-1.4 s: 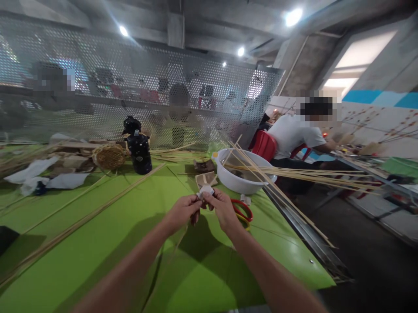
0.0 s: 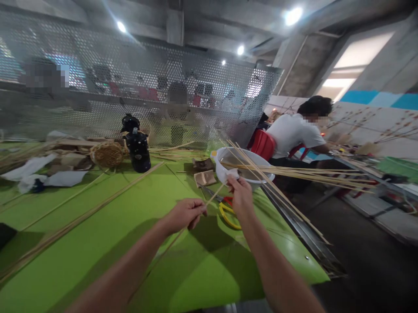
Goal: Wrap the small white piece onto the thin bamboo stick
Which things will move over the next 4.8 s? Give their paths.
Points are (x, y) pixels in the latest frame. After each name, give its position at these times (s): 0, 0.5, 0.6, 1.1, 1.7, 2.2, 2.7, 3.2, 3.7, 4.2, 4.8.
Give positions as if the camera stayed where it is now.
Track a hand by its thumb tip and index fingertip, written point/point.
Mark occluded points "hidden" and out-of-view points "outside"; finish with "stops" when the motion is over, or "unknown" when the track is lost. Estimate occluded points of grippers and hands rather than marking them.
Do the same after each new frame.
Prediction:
small white piece: (232, 175) (250, 174) (246, 174) (239, 177) (236, 178) stops
thin bamboo stick: (193, 218) (132, 193) (122, 193) hidden hidden hidden hidden hidden hidden hidden hidden
bundle of bamboo sticks: (95, 209) (95, 209) (95, 209) (95, 209) (94, 213) (105, 208) (108, 205) stops
left hand: (208, 209)/(207, 218) (164, 185)/(164, 189) (152, 182)/(150, 187) (130, 194)/(134, 185) (124, 189)/(125, 189) (136, 189)/(135, 193) stops
right hand: (231, 175)/(231, 180) (247, 174)/(250, 176) (243, 175)/(245, 177) (235, 177)/(237, 179) (230, 180)/(235, 182) stops

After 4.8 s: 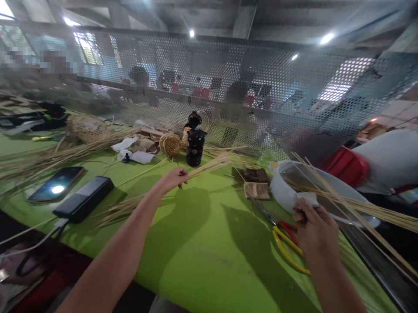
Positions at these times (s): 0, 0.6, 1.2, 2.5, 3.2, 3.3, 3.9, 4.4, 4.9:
small white piece: (307, 199) (307, 199) (307, 199) (304, 202) (383, 223) (381, 222) (261, 240) (237, 236) (250, 227)
bundle of bamboo sticks: (167, 184) (166, 184) (167, 185) (141, 193) stops
thin bamboo stick: hidden hidden hidden hidden (354, 203) (351, 200) (248, 197) (238, 197) (249, 190)
right hand: (299, 200)/(303, 203) (298, 200)/(302, 202) (296, 200)/(301, 202) (306, 207)/(299, 193) (393, 238)/(385, 239) (382, 234)/(377, 238) (261, 239)/(260, 243) (237, 239)/(235, 247) (254, 228)/(249, 224)

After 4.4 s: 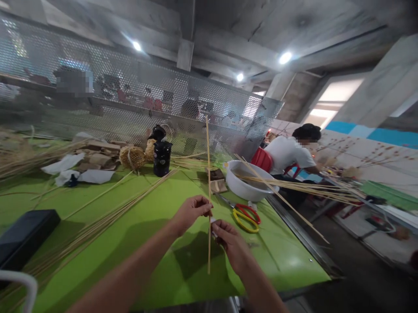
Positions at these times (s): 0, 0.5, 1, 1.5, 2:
small white piece: (214, 223) (221, 213) (222, 196) (216, 194) (212, 192)
thin bamboo stick: (209, 193) (215, 186) (214, 182) (209, 184) (206, 195)
right hand: (214, 225)/(214, 233) (224, 213)/(220, 212) (222, 199)/(222, 183) unknown

